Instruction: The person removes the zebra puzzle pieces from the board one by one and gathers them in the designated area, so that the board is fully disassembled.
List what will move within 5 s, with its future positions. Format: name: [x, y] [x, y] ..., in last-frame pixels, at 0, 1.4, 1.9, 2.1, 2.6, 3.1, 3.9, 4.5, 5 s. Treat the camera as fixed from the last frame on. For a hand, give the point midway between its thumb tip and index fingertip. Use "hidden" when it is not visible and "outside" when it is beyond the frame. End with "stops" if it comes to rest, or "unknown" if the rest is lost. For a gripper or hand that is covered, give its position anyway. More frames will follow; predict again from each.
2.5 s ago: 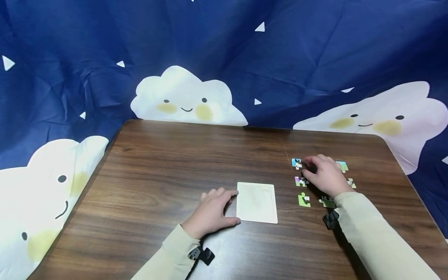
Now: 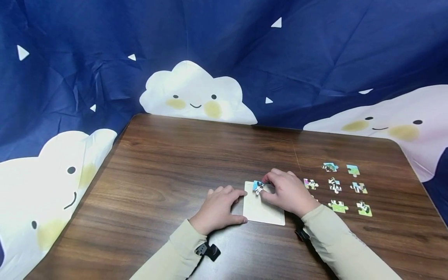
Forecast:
puzzle piece with sky and dark green tree: [330, 166] [330, 166] [330, 166] [330, 166] [330, 166] [330, 166] [331, 165] [324, 164] [306, 169]
right hand: [268, 188] [262, 187] [274, 177] [282, 174] [310, 167] [329, 161] [338, 165] [331, 166] [312, 171]

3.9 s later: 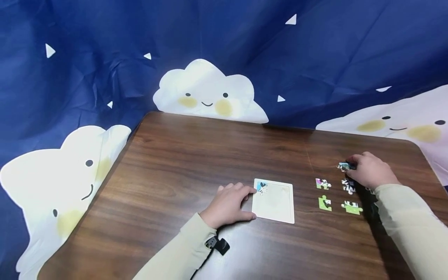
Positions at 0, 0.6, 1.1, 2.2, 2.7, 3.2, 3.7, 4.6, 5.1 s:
puzzle piece with sky and dark green tree: [345, 166] [337, 164] [319, 169] [274, 188] stops
right hand: [353, 165] [345, 166] [325, 171] [285, 188] [283, 189] [282, 189] [286, 186] [340, 168] [363, 160]

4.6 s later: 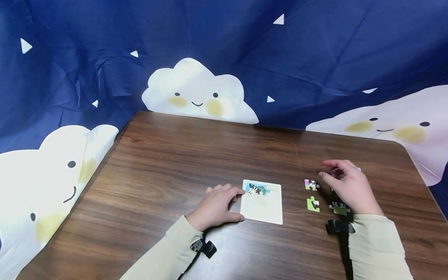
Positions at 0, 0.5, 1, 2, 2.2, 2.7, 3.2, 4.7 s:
corner puzzle piece with sky and light green tree: [355, 172] [355, 172] [355, 172] [354, 173] [354, 173] [354, 164] [328, 163] [276, 191]
right hand: [327, 169] [350, 161] [365, 163] [363, 175] [363, 174] [359, 166] [335, 166] [283, 189]

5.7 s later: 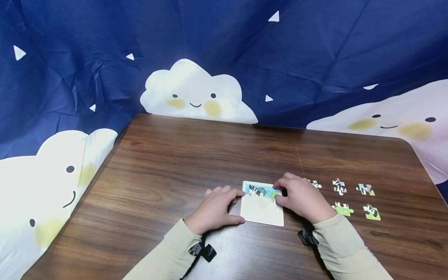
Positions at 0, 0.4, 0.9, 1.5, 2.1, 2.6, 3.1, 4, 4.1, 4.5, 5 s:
puzzle piece with pink zebra muzzle: [316, 184] [316, 184] [316, 184] [316, 184] [313, 185] [297, 180] [273, 188] [253, 201] stops
right hand: [280, 193] [281, 193] [290, 185] [321, 183] [320, 186] [305, 181] [282, 187] [261, 200] stops

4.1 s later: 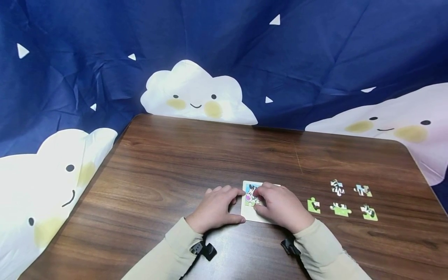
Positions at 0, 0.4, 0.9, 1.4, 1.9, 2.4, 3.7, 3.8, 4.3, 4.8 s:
puzzle piece with black and white stripes: [337, 187] [337, 187] [337, 187] [337, 187] hidden hidden [334, 183] [331, 183] [301, 184] [276, 192]
right hand: [261, 201] [261, 200] [262, 201] [273, 192] [301, 183] [324, 183] [342, 186] [340, 185] [310, 185] [286, 192]

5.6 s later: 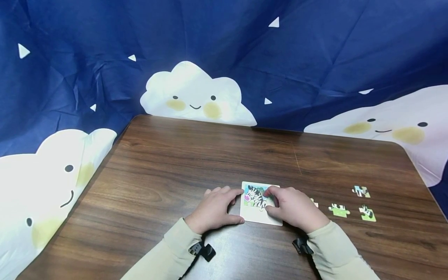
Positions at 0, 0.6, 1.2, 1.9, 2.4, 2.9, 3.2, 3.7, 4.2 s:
puzzle piece with zebra tail: [361, 191] [361, 191] [361, 191] hidden hidden [362, 191] [360, 190] [336, 181] [297, 187]
right hand: [270, 201] [266, 201] [286, 187] [325, 174] [358, 178] [373, 191] [371, 193] [347, 183] [308, 189]

